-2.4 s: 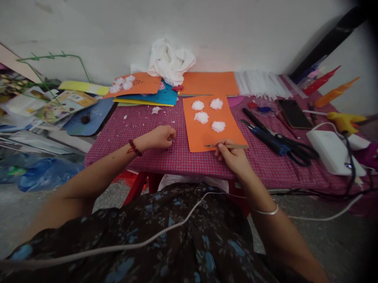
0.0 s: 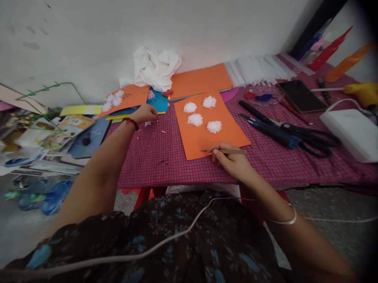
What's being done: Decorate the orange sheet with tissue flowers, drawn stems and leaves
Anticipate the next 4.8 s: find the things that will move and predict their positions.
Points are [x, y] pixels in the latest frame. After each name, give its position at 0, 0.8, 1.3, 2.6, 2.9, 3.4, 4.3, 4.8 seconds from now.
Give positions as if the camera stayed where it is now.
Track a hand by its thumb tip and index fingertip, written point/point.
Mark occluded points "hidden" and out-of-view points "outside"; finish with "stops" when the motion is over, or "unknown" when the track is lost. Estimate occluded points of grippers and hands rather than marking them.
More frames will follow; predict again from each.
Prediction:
wooden tweezers: [224, 151] [223, 151] [223, 152] [224, 152] [224, 152] [225, 157] [236, 154] [208, 111]
left hand: [158, 117]/[156, 118] [162, 121]/[160, 121] [154, 124]/[156, 123] [135, 139]/[138, 139] [142, 125]/[146, 126] [169, 104]/[171, 103] [143, 117]/[144, 118] [154, 103]/[156, 104]
right hand: [213, 150]/[212, 156] [212, 150]/[212, 157] [213, 150]/[212, 158] [213, 151]/[211, 156] [213, 151]/[212, 158] [213, 154]/[208, 159] [225, 155]/[217, 153] [200, 114]/[194, 118]

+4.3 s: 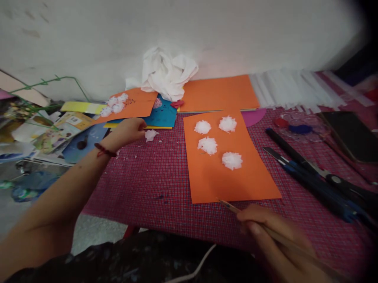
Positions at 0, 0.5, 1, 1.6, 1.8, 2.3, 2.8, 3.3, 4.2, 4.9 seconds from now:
wooden tweezers: [269, 232] [232, 156] [183, 103] [173, 96] [169, 99] [165, 103] [166, 100] [157, 111] [152, 124] [154, 121]
stack of colored paper sheets: [145, 110] [136, 108] [131, 99] [128, 96] [127, 95] [125, 97] [125, 95] [125, 97] stops
left hand: [145, 131]/[146, 131] [159, 115]/[162, 115] [157, 105]/[154, 109] [152, 100]/[153, 104] [152, 99]/[151, 103] [151, 98]/[152, 102] [151, 97]/[151, 102] [151, 99]/[152, 102] [152, 98]/[154, 99] [151, 101]/[155, 103]
right hand: [249, 223]/[237, 216] [220, 158]/[210, 158] [177, 106]/[176, 111] [165, 97]/[164, 107] [164, 99]/[162, 105] [161, 99]/[159, 107] [155, 102]/[153, 108] [149, 115]/[147, 120] [143, 128]/[141, 130] [145, 124]/[141, 126]

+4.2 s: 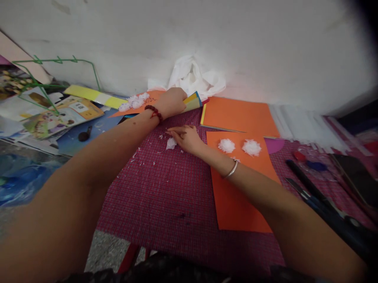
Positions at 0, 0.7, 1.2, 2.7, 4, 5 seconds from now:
wooden tweezers: [177, 132] [179, 129] [170, 140] [331, 214] [318, 210] [312, 210]
stack of colored paper sheets: [155, 101] [155, 102] [153, 104] [168, 116] stops
left hand: [184, 107]/[182, 107] [183, 109]/[183, 111] [183, 110]/[183, 112] [165, 145]/[167, 143] [133, 155]/[134, 155] [132, 157]/[134, 156]
right hand: [168, 134]/[163, 136] [170, 130]/[164, 131] [163, 141]/[158, 141] [302, 202]/[284, 192] [289, 200]/[277, 190] [285, 200]/[270, 193]

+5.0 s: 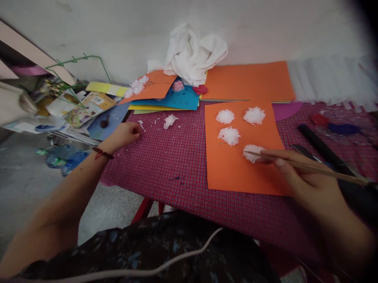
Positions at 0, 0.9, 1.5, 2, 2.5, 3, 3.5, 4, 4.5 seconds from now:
wooden tweezers: [301, 166] [302, 164] [301, 165] [295, 164] [301, 168] [327, 153] [332, 159] [324, 161] [312, 154]
orange sheet with four tissue flowers: [246, 145] [246, 145] [246, 145] [246, 145] [246, 145] [246, 145] [241, 144] [232, 143] [234, 142]
left hand: [138, 135]/[141, 135] [136, 135]/[136, 137] [127, 152]/[129, 153] [117, 155]/[119, 158] [121, 149]/[118, 153] [177, 125]/[173, 129] [226, 190]/[225, 192] [210, 141]/[211, 137] [183, 130]/[181, 134]
right hand: [274, 160]/[259, 155] [275, 159]/[262, 152] [273, 162]/[260, 155] [274, 162]/[261, 154] [275, 164]/[261, 157] [300, 144]/[283, 142] [311, 150]/[294, 146] [302, 154]/[285, 149] [295, 146]/[275, 141]

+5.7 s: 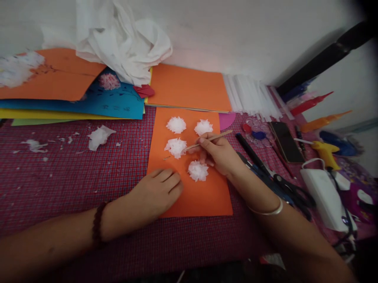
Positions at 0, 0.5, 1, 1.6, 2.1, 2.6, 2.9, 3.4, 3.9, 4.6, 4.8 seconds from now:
wooden tweezers: [208, 141] [208, 138] [211, 136] [209, 144] [213, 141] [210, 145] [210, 145] [208, 145] [197, 134] [194, 137] [194, 136]
left hand: [174, 189]/[179, 187] [176, 177]/[178, 165] [175, 175]/[176, 166] [175, 179]/[180, 169] [174, 179]/[178, 170] [175, 178]/[179, 170] [176, 175]/[181, 165] [176, 175]/[181, 164] [178, 177]/[184, 164] stops
right hand: [196, 138]/[200, 143] [197, 132]/[199, 141] [202, 131]/[201, 139] [198, 141]/[199, 148] [204, 139]/[201, 146] [201, 143]/[198, 147] [201, 142]/[198, 147] [198, 144]/[195, 149] [187, 133]/[181, 139] [181, 138]/[179, 149] [184, 134]/[181, 146]

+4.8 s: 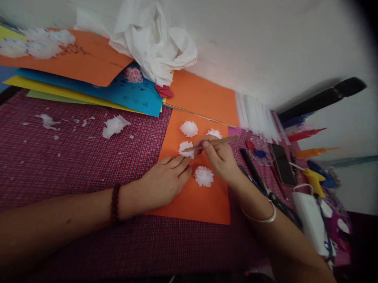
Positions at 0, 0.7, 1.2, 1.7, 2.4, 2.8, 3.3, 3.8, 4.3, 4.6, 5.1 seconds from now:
wooden tweezers: [211, 143] [232, 142] [257, 169] [252, 169] [238, 167] [214, 159] [209, 156] [215, 165] [221, 174] [223, 176] [224, 175]
orange sheet with four tissue flowers: [196, 164] [196, 164] [197, 164] [200, 173] [187, 171] [187, 173] [185, 170] stops
left hand: [184, 179]/[193, 167] [185, 180]/[192, 167] [180, 142]/[180, 131] [172, 158]/[168, 166] [154, 158]/[150, 167] [155, 162]/[148, 166] [156, 159]/[148, 162] stops
right hand: [203, 140]/[196, 149] [222, 139]/[213, 142] [251, 165]/[245, 162] [249, 166]/[242, 163] [234, 163]/[230, 160] [218, 152]/[211, 152] [210, 150]/[205, 151] [214, 156]/[211, 164] [218, 166]/[220, 175] [219, 168]/[220, 179] [218, 167]/[218, 178]

